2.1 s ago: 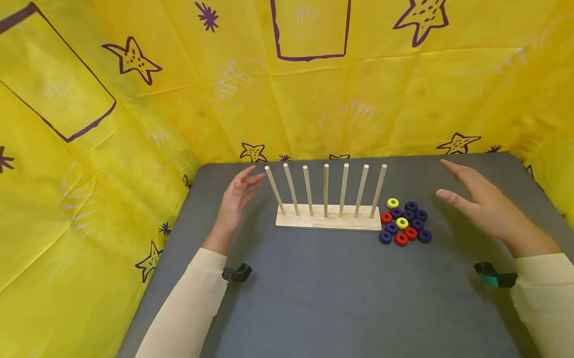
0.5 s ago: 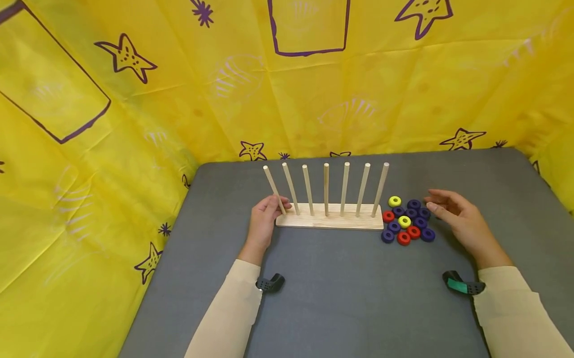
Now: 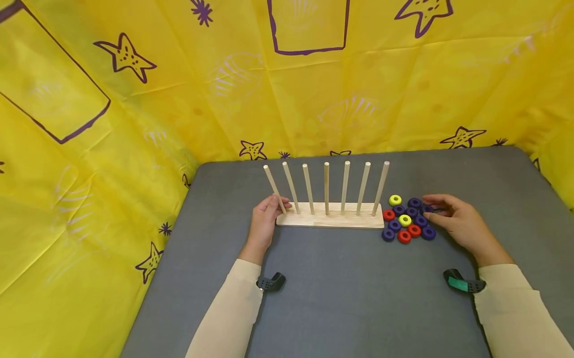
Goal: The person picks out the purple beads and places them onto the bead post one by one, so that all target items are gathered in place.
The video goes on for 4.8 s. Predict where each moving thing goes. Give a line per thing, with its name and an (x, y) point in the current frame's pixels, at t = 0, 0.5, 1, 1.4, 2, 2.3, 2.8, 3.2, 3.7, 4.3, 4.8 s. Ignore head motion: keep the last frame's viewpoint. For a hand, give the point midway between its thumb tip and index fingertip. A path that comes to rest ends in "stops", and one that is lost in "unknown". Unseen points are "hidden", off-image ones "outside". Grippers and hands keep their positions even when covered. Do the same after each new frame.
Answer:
purple ring bead: (428, 209) (428, 209) (431, 206) (434, 204) (432, 197) (426, 195) (421, 190) (413, 183) (405, 173) (392, 167) (389, 164)
right hand: (424, 206) (425, 207) (427, 203) (428, 203) (428, 197) (422, 194) (416, 191) (407, 186) (401, 177) (389, 172) (385, 168)

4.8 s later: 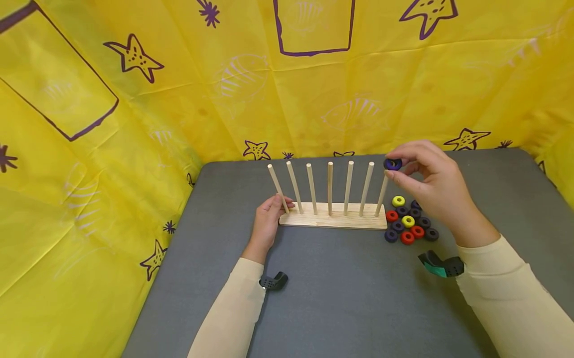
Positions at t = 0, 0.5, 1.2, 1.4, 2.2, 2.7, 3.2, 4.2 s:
purple ring bead: (393, 164) (391, 165) (377, 214) stops
right hand: (388, 169) (386, 169) (386, 172) (386, 172) (410, 162) (431, 161) (436, 168) (425, 188)

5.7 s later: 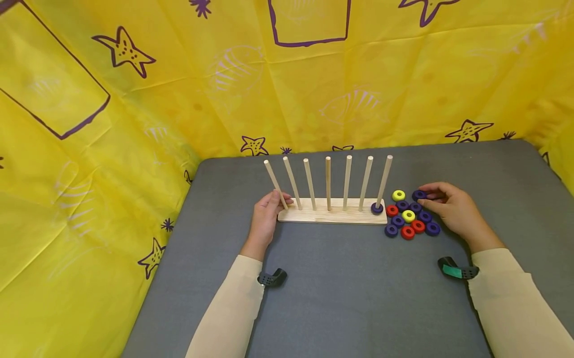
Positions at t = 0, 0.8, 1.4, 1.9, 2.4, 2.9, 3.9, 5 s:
purple ring bead: (419, 196) (420, 194) (422, 192) (425, 190) (425, 187) (424, 185) (416, 182) (412, 176)
right hand: (419, 196) (419, 195) (421, 192) (425, 190) (424, 187) (423, 185) (413, 184) (407, 179)

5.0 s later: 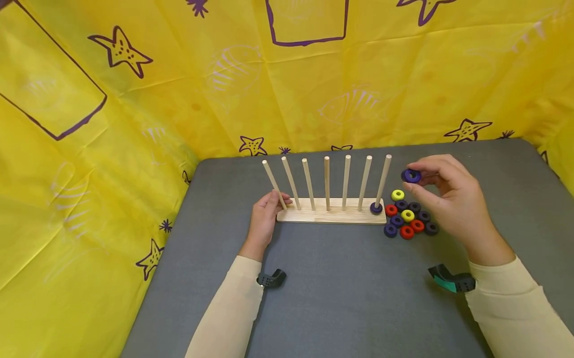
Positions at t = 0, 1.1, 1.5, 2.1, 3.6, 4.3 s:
purple ring bead: (411, 176) (393, 156) (390, 157) (388, 160) (377, 203) (377, 203)
right hand: (406, 179) (390, 161) (388, 162) (386, 165) (416, 156) (423, 164)

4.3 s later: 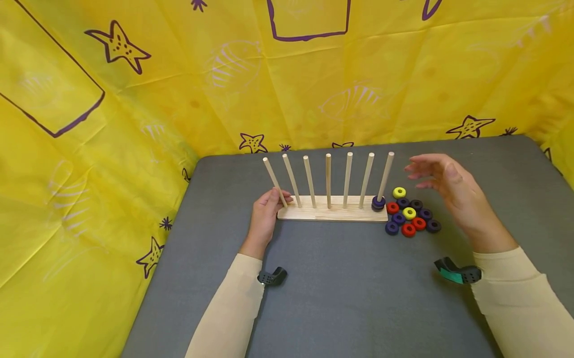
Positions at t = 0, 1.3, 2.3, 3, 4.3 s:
purple ring bead: (425, 214) (425, 214) (427, 211) (431, 203) (433, 200)
right hand: (426, 161) (432, 183) (424, 203) (430, 201) (430, 201)

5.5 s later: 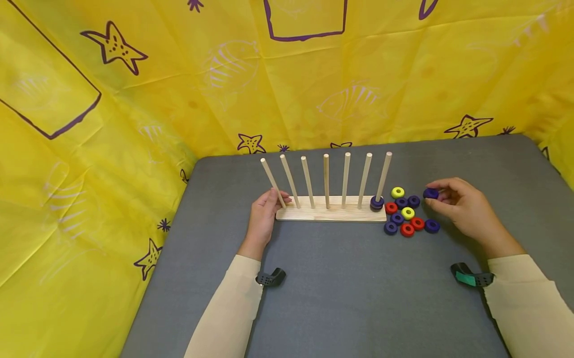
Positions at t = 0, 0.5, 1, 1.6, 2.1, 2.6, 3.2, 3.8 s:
purple ring bead: (431, 194) (429, 191) (426, 191) (421, 190) (415, 193) (407, 184) (399, 174) (396, 162)
right hand: (428, 197) (427, 195) (422, 194) (418, 195) (412, 198) (404, 191) (395, 178) (393, 166)

